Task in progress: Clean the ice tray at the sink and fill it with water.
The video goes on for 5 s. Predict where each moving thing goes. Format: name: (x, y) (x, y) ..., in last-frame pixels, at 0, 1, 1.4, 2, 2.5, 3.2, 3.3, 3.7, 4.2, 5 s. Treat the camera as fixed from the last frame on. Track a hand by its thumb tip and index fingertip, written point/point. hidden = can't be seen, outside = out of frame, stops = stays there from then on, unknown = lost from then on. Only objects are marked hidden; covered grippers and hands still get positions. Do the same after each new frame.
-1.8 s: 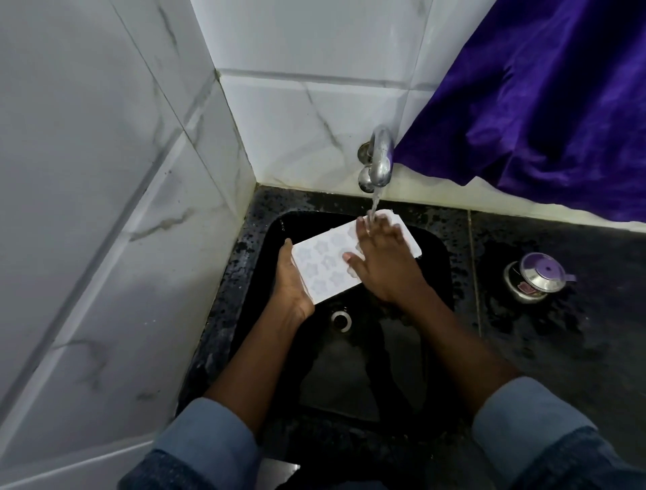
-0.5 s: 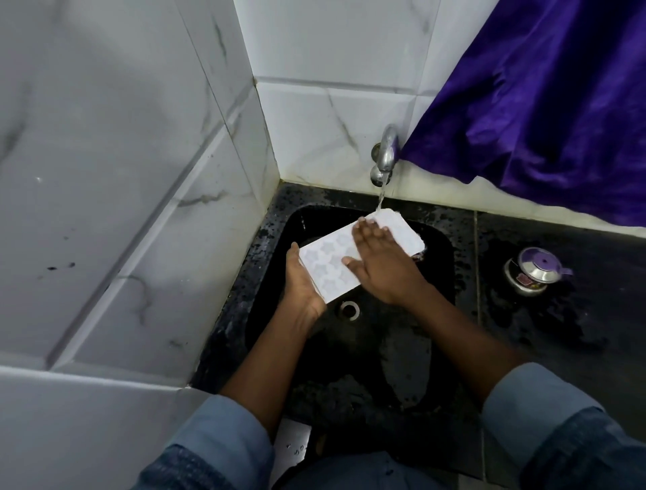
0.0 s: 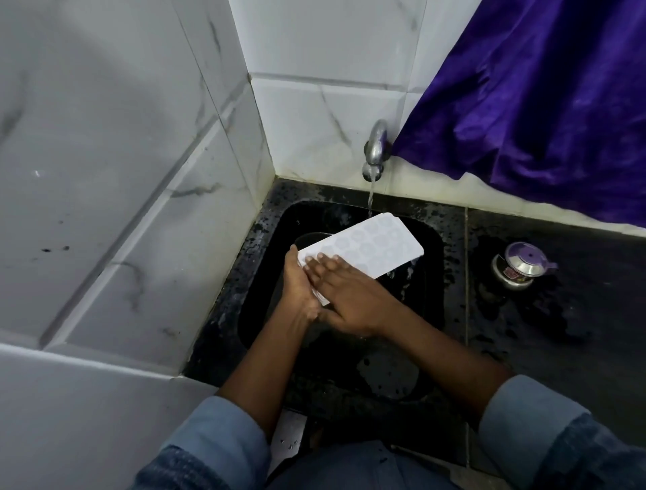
white plastic ice tray: (360, 255) (366, 242) (386, 252) (360, 239) (336, 236) (361, 251) (352, 248) (335, 242) (384, 225) (358, 231)
left hand: (299, 242)/(340, 255) (357, 226)/(372, 235) (337, 231)/(341, 237) (331, 221)/(330, 229) (299, 215)/(299, 232) (332, 226)/(331, 236) (322, 226)/(319, 235) (299, 222)/(301, 226) (350, 211)/(355, 219) (318, 219)/(328, 231)
right hand: (314, 308)/(311, 264) (364, 239)/(373, 233) (415, 243)/(414, 243) (386, 230)/(396, 238) (372, 216)/(375, 230) (390, 253)/(403, 254) (381, 250)/(394, 250) (368, 232)/(377, 231) (424, 212)/(435, 209) (321, 244)/(325, 221)

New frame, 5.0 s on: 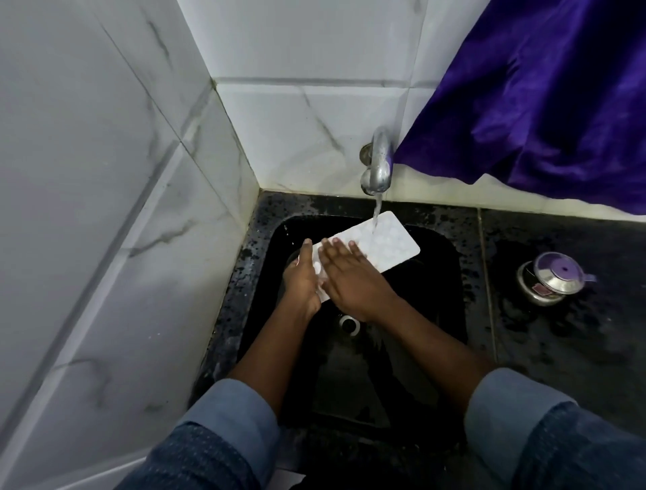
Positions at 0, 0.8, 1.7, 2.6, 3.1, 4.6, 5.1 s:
white plastic ice tray: (361, 254) (345, 265) (407, 266) (325, 266) (370, 271) (369, 261) (361, 266)
left hand: (315, 243)/(326, 255) (306, 251)/(314, 261) (368, 229)/(363, 244) (266, 248)/(295, 259) (314, 253)/(337, 264) (299, 236)/(333, 252) (289, 243)/(335, 256)
right hand: (322, 277)/(323, 246) (354, 259)/(376, 236) (452, 258)/(433, 266) (368, 249)/(378, 263) (415, 254)/(424, 271) (390, 224)/(378, 222) (372, 185)/(365, 183)

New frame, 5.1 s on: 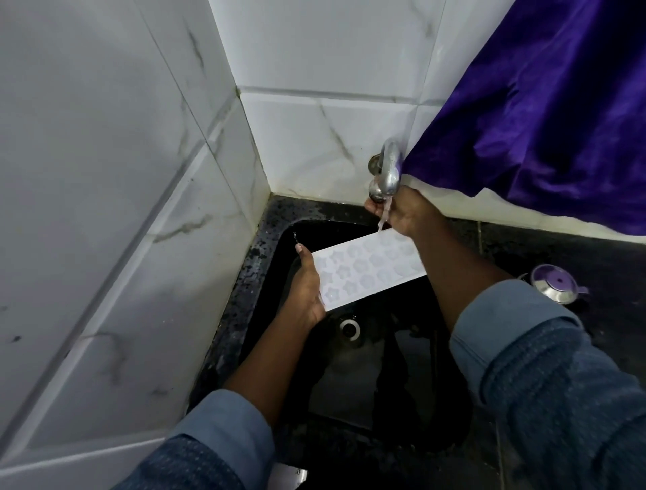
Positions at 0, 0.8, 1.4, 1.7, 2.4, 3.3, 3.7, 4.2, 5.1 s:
white plastic ice tray: (366, 267) (369, 309) (370, 320) (352, 321) (369, 277) (397, 277) (388, 289) (379, 292) (385, 301)
left hand: (299, 241)/(341, 257) (285, 295)/(347, 296) (279, 313)/(340, 315) (264, 318)/(323, 313) (286, 260)/(320, 259) (279, 267)/(310, 250) (265, 284)/(301, 263) (251, 297)/(297, 271) (286, 251)/(331, 265)
right hand: (380, 191)/(373, 190) (349, 326)/(354, 279) (328, 402)/(315, 335) (371, 302)/(382, 262) (430, 254)/(431, 250) (508, 282)/(504, 268) (498, 289)/(488, 276) (489, 291)/(481, 277) (458, 295)/(467, 282)

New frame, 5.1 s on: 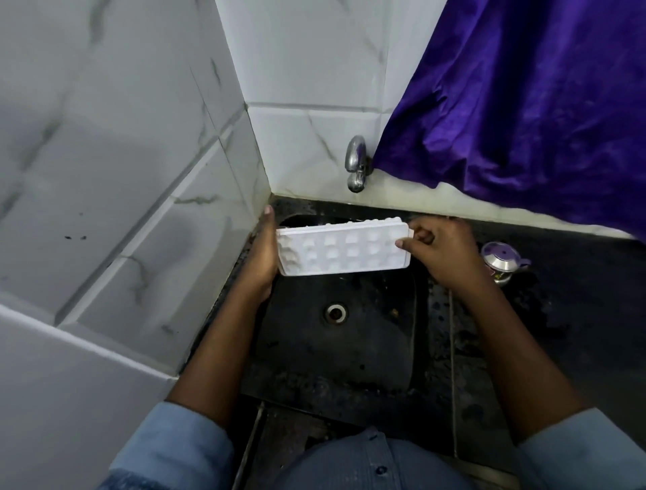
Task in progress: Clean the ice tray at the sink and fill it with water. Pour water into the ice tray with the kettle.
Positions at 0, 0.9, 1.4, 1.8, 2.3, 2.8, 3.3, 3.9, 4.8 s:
white plastic ice tray: (344, 248) (387, 306) (394, 318) (387, 320) (387, 329) (381, 320) (379, 323) (377, 330) (381, 334)
small steel kettle with lid: (499, 263) (499, 263) (500, 262) (503, 267) (523, 284) (516, 289) (506, 293) (507, 292) (493, 277)
left hand: (268, 204)/(306, 226) (322, 262)/(354, 286) (322, 272)/(366, 298) (312, 277)/(355, 300) (319, 278)/(361, 301) (316, 270)/(355, 286) (308, 271)/(352, 288) (303, 278)/(350, 295) (308, 280)/(355, 300)
right hand: (399, 241)/(405, 232) (539, 250)/(528, 264) (521, 247)/(518, 274) (521, 253)/(524, 273) (546, 257)/(533, 276) (537, 255)/(540, 285) (523, 256)/(541, 289) (524, 251)/(549, 287) (511, 227)/(531, 262)

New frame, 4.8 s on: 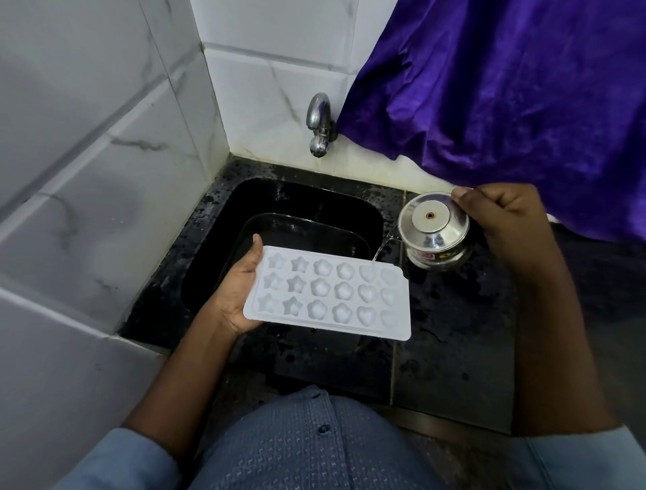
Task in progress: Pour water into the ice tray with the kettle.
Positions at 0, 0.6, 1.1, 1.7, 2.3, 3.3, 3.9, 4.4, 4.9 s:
white plastic ice tray: (331, 291) (336, 289) (338, 290) (338, 290) (345, 294) (348, 295) (351, 297) stops
small steel kettle with lid: (434, 230) (433, 229) (418, 220) (420, 219) (397, 221) (393, 213) (378, 208) (367, 205) (352, 201)
left hand: (261, 235)/(308, 258) (267, 234)/(313, 257) (267, 234)/(311, 253) (267, 233)/(315, 256) (274, 234)/(321, 258) (277, 236)/(325, 261) (280, 238)/(328, 263) stops
right hand: (455, 186)/(470, 223) (455, 185)/(476, 223) (438, 172)/(462, 212) (439, 169)/(465, 211) (413, 176)/(435, 215) (407, 165)/(431, 206) (388, 159)/(416, 198) (377, 156)/(401, 195) (360, 152)/(392, 188)

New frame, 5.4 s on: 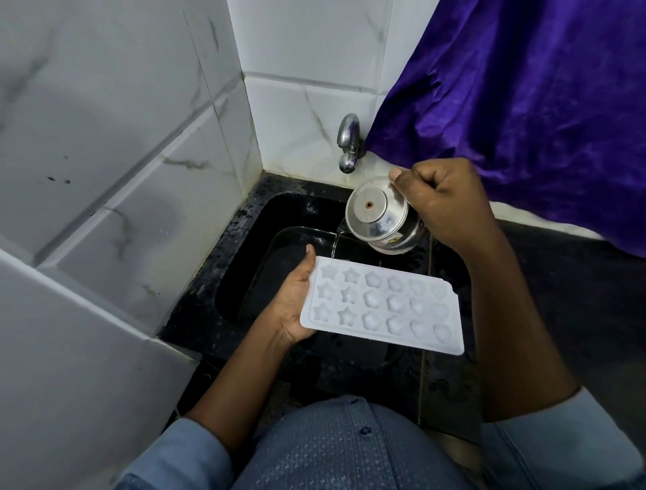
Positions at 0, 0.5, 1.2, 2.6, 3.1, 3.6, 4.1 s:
white plastic ice tray: (385, 303) (384, 296) (373, 297) (358, 288) (355, 288) (344, 288) (341, 289)
small steel kettle with lid: (384, 215) (375, 231) (376, 235) (404, 232) (408, 231) (422, 232) (417, 234)
left hand: (313, 246)/(360, 272) (311, 245)/(359, 265) (302, 245)/(352, 268) (287, 240)/(335, 259) (285, 239)/(331, 258) (273, 241)/(317, 256) (269, 243)/(313, 256)
right hand: (392, 169)/(420, 205) (386, 186)/(420, 220) (388, 191)/(420, 228) (421, 189)/(449, 229) (424, 189)/(448, 229) (438, 191)/(466, 233) (433, 192)/(460, 234)

